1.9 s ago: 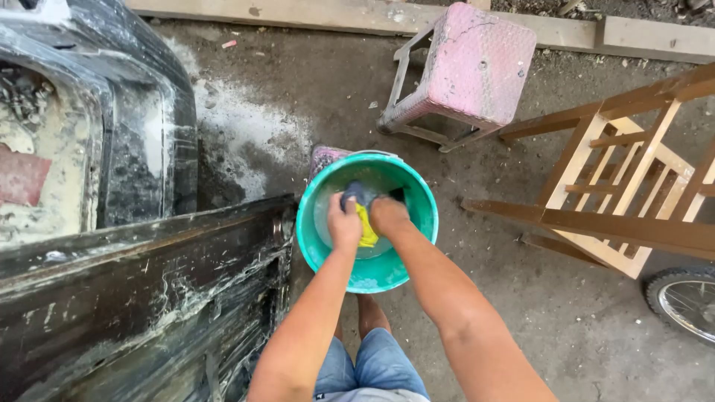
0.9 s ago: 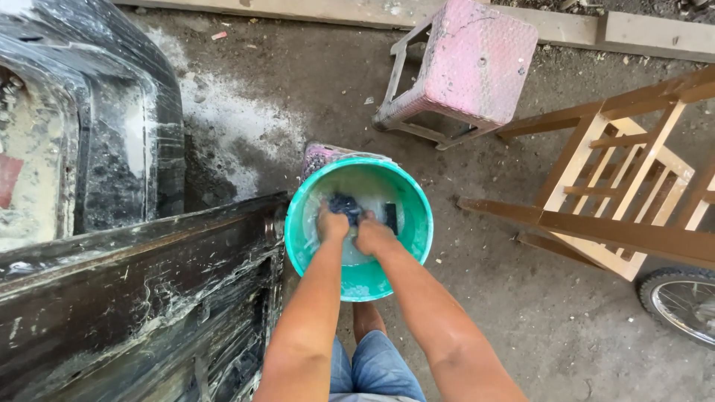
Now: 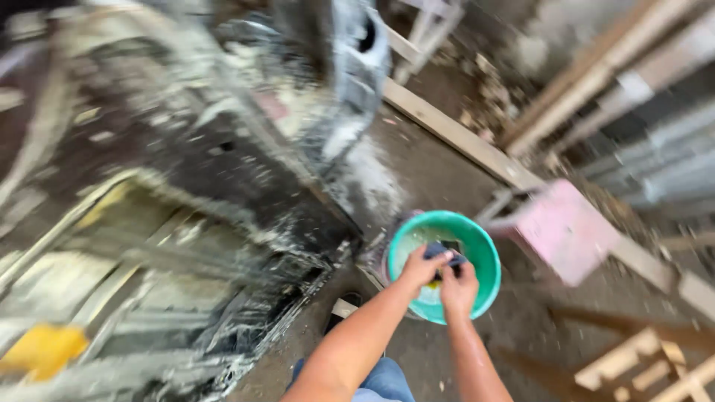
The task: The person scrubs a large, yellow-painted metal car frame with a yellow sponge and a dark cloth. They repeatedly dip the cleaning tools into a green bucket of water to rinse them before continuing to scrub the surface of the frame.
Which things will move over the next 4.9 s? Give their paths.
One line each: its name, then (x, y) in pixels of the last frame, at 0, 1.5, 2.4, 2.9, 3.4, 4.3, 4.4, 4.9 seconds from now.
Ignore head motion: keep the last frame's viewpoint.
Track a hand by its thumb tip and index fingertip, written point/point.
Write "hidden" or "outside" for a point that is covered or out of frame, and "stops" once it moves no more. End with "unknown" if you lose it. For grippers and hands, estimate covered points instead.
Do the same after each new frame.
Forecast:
dark blue-grey cloth bunched with yellow sponge: (440, 259) outside outside outside outside outside outside outside
left hand: (450, 255)/(445, 251) outside outside outside outside outside outside outside
right hand: (447, 264)/(453, 255) outside outside outside outside outside outside outside

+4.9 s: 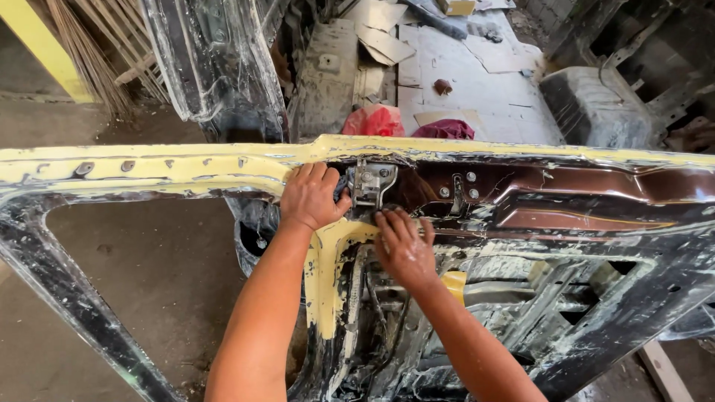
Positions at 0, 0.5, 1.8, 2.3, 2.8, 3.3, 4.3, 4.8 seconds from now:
small dark sandpaper piece: (390, 213) (368, 219) (367, 221) (369, 221) (369, 221) (372, 220) (376, 217) (365, 222)

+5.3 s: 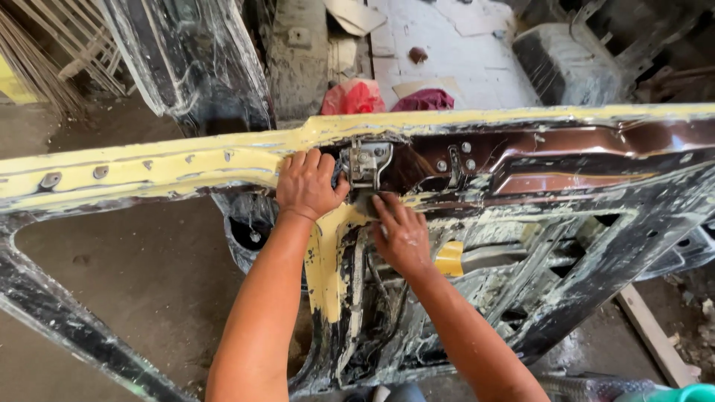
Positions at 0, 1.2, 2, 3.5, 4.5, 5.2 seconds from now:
small dark sandpaper piece: (375, 203) (397, 208) (360, 214) (369, 205) (379, 201) (363, 207)
right hand: (371, 222)/(372, 197) (395, 211)/(395, 204) (370, 229)/(351, 216) (376, 221)/(366, 201) (390, 219)/(375, 196) (375, 217)/(364, 201)

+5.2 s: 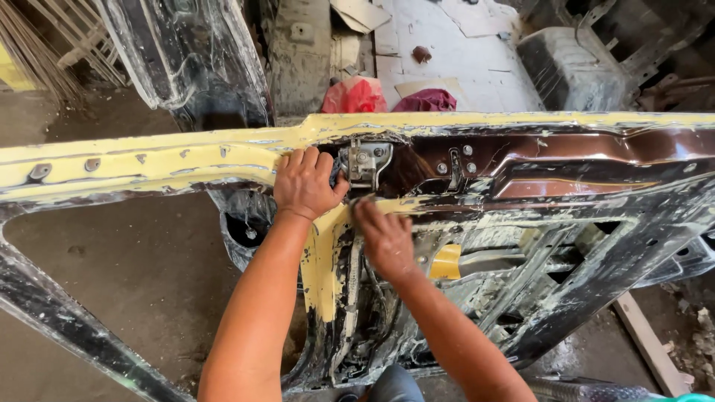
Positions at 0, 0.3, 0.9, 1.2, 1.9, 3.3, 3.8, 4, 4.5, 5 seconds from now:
small dark sandpaper piece: (362, 207) (384, 200) (384, 195) (378, 198) (369, 202) (384, 199) (366, 204) (378, 202) (371, 205) (397, 196)
right hand: (373, 218)/(363, 200) (390, 215)/(382, 194) (382, 214)/(381, 191) (381, 214)/(375, 195) (379, 219)/(363, 198) (393, 215)/(379, 195) (372, 226)/(364, 200) (384, 214)/(374, 198) (373, 220)/(360, 204) (392, 217)/(385, 197)

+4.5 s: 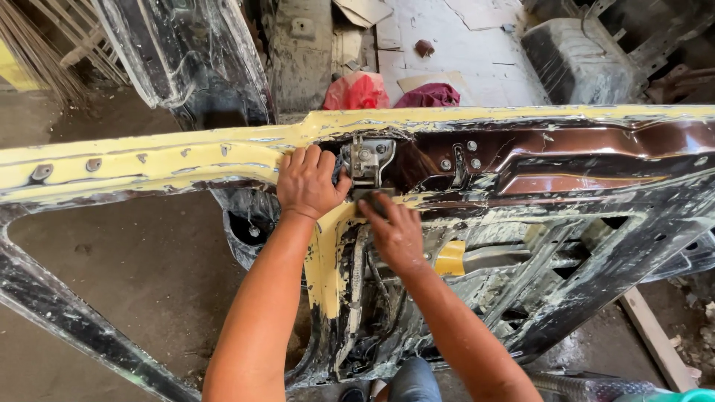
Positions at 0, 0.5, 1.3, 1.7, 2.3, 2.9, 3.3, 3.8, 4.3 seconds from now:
dark blue-grey cloth bunched with yellow sponge: (337, 169) (337, 168) (316, 157) stops
small dark sandpaper piece: (374, 203) (400, 194) (371, 198) (352, 198) (376, 199) (376, 214) (390, 209) (409, 203) (436, 201)
left hand: (343, 170)/(326, 168) (341, 172)/(325, 167) (319, 161)/(304, 157) stops
right hand: (376, 218)/(362, 202) (395, 214)/(388, 195) (362, 217)/(354, 195) (348, 215)/(341, 195) (365, 222)/(362, 198) (351, 249)/(362, 215) (363, 246)/(379, 212) (377, 232)/(397, 202) (399, 223)/(421, 197)

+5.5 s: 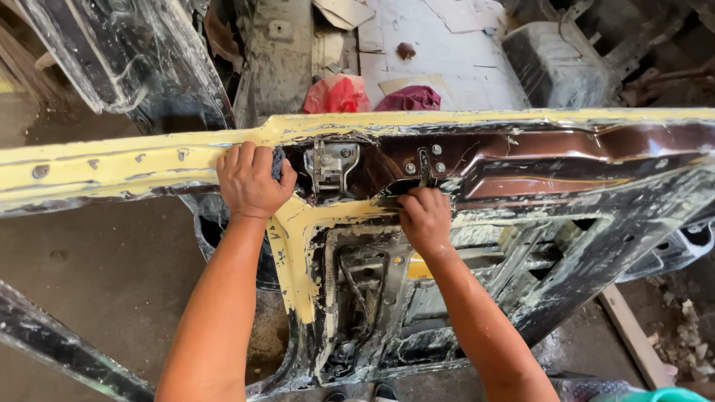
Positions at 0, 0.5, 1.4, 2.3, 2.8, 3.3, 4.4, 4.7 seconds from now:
dark blue-grey cloth bunched with yellow sponge: (277, 164) (308, 175) stops
small dark sandpaper piece: (409, 200) (405, 191) (382, 202) (361, 200) (387, 196) (402, 191) (397, 193) (392, 195)
left hand: (285, 161)/(267, 163) (310, 183)/(299, 167) stops
right hand: (403, 209)/(401, 198) (403, 205)/(401, 200) (391, 208)/(384, 204) (372, 207)/(364, 199) (390, 200)/(385, 201) (400, 201)/(400, 200) (385, 209)/(393, 201) (381, 211)/(388, 196)

